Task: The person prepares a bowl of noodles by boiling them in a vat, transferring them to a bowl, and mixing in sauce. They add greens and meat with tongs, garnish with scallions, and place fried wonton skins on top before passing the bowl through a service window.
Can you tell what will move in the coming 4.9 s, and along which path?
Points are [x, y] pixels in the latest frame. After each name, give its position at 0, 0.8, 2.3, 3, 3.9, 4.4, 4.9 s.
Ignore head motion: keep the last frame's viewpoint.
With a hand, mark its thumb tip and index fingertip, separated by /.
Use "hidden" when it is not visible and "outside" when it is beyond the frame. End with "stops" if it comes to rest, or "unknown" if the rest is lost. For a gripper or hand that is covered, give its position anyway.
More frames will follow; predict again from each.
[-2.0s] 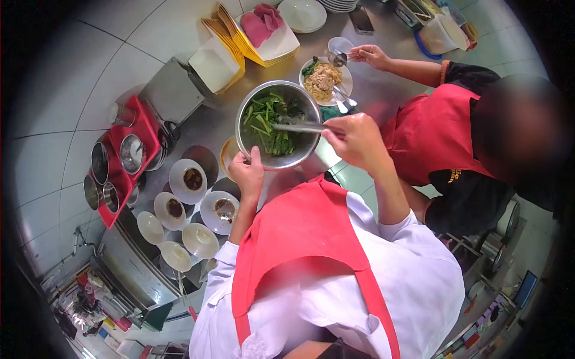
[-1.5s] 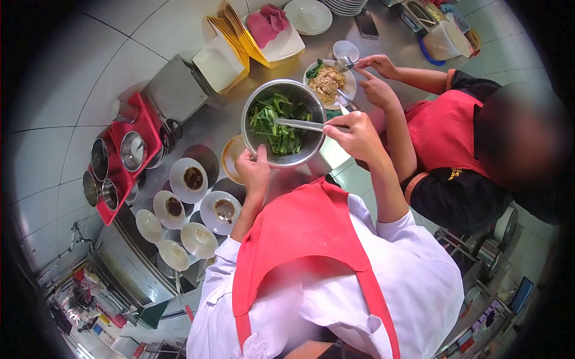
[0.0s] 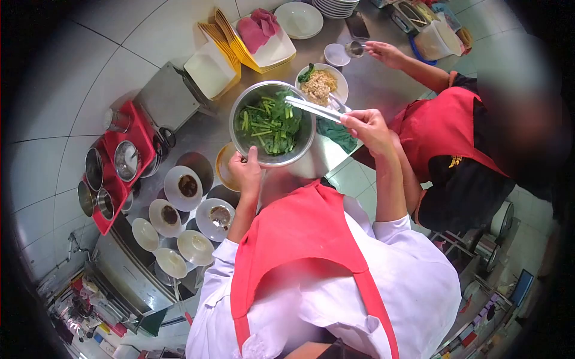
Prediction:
steel bowl of leafy greens: [272, 124] [261, 126] [268, 127] [250, 127] [163, 94] stops
metal tongs: [316, 109] [337, 80] [348, 91] [355, 82] [279, 123] [287, 124] [279, 134]
left hand: [253, 147]/[254, 147] [244, 151]/[244, 150] [252, 153]/[253, 152] [236, 157]/[236, 157] [191, 136]/[185, 134] [188, 115]/[181, 114] [201, 141]/[190, 141]
right hand: [343, 120]/[340, 125] [348, 89]/[350, 88] [362, 97]/[362, 92] [368, 92]/[367, 89] [303, 129]/[300, 129] [311, 131]/[311, 129] [300, 137]/[300, 132]

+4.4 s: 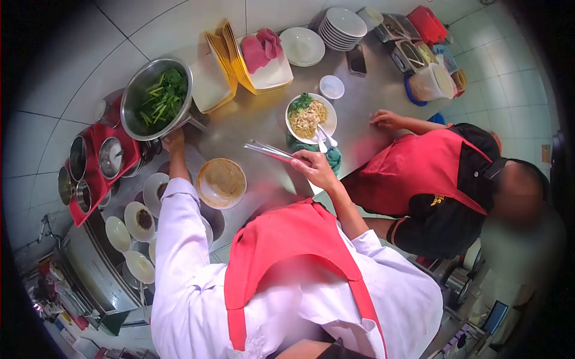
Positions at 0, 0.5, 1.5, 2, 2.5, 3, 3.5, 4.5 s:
metal tongs: [272, 152] [263, 161] [272, 142] [331, 125] [336, 118] [327, 125] [333, 129] [318, 136]
small white bowl of scallions: hidden [174, 144] [244, 137] [273, 128] [271, 133] [270, 134] [269, 136] [276, 135]
left hand: [177, 123]/[170, 120] [185, 152]/[175, 151] [250, 153]/[240, 150] [277, 145]/[268, 140] [275, 151]/[265, 145] [274, 151]/[265, 145] [274, 151]/[264, 146] [279, 153]/[270, 147]
right hand: [294, 162]/[294, 160] [282, 167]/[283, 161] [286, 149]/[287, 146] [347, 133]/[347, 130] [351, 124]/[351, 121] [340, 130]/[340, 126] [346, 134]/[348, 131] [339, 143]/[338, 140]

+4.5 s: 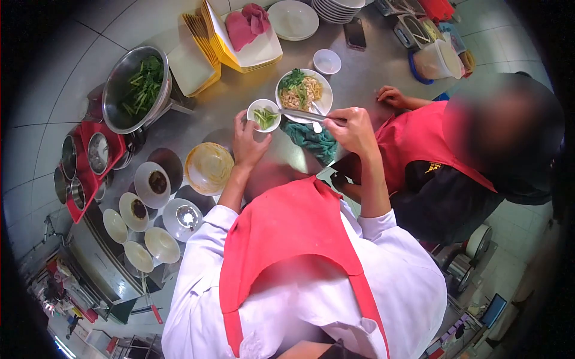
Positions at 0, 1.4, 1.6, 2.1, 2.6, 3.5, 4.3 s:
metal tongs: [307, 115] [322, 93] [320, 96] [320, 103] [325, 96] [294, 192] [335, 222]
small white bowl of scallions: [264, 115] [261, 116] [261, 116] [259, 117] [256, 120] [160, 115] [161, 114]
left hand: [268, 134]/[257, 127] [266, 134]/[254, 128] [266, 134]/[255, 128] [264, 135]/[252, 129] [261, 138]/[249, 134] [173, 123]/[162, 121] [279, 168]/[279, 164]
right hand: [331, 122]/[330, 118] [336, 100]/[336, 96] [338, 102]/[338, 98] [336, 108]/[336, 105] [339, 102]/[341, 99] [308, 213]/[303, 218] [345, 238]/[344, 240]

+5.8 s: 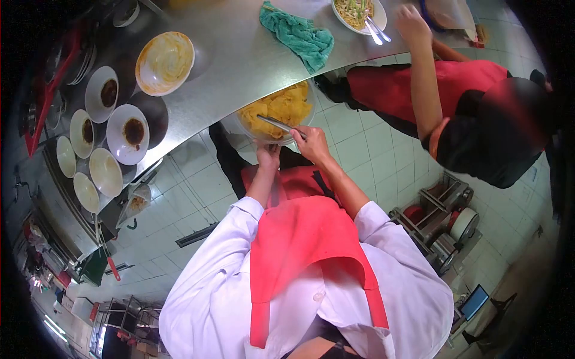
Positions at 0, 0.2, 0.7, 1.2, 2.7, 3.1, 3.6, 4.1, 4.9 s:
metal tongs: [279, 125] [283, 125] [312, 141] [395, 52] outside hidden hidden hidden hidden
white bowl of noodles: [359, 13] [359, 13] [359, 13] [359, 13] [359, 13] [363, 10] outside hidden hidden
clear plastic tub of fried wonton skins: [277, 112] [277, 111] [279, 107] [281, 92] hidden hidden hidden hidden hidden
bunch of fried wonton skins: hidden [264, 120] [278, 123] [367, 22] [367, 1] [372, 3] outside hidden hidden
green cloth: [297, 36] [297, 36] [297, 36] [297, 36] [297, 36] [297, 36] [297, 36] [317, 37] [330, 35]
left hand: [254, 137]/[264, 132] [253, 136]/[262, 131] [274, 135]/[272, 126] [251, 98]/[257, 94] [203, 111]/[217, 116] [266, 45]/[273, 53] outside [322, 27]/[311, 9] [296, 13]/[292, 15]
right hand: [293, 131]/[295, 130] [298, 132]/[298, 132] [334, 151]/[329, 158] [411, 75]/[404, 79] outside [367, 32]/[361, 31] [378, 18]/[369, 12] unknown

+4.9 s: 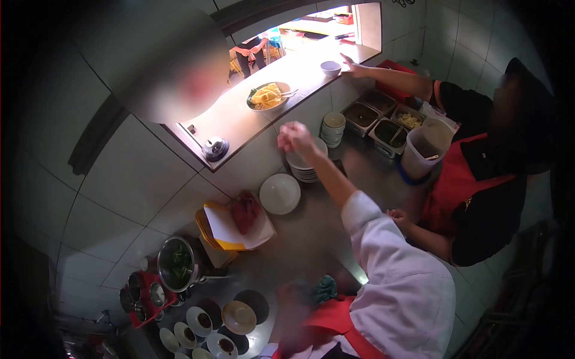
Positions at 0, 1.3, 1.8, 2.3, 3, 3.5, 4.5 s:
green cloth: [324, 288] hidden [298, 284] [280, 336] [276, 296] hidden hidden
left hand: [299, 286]/[298, 285] [288, 345]/[288, 340] outside outside outside outside outside
right hand: [283, 131]/[283, 137] [298, 343]/[295, 339] [301, 295]/[303, 282] [299, 332]/[286, 332] [285, 317]/[280, 306] outside outside

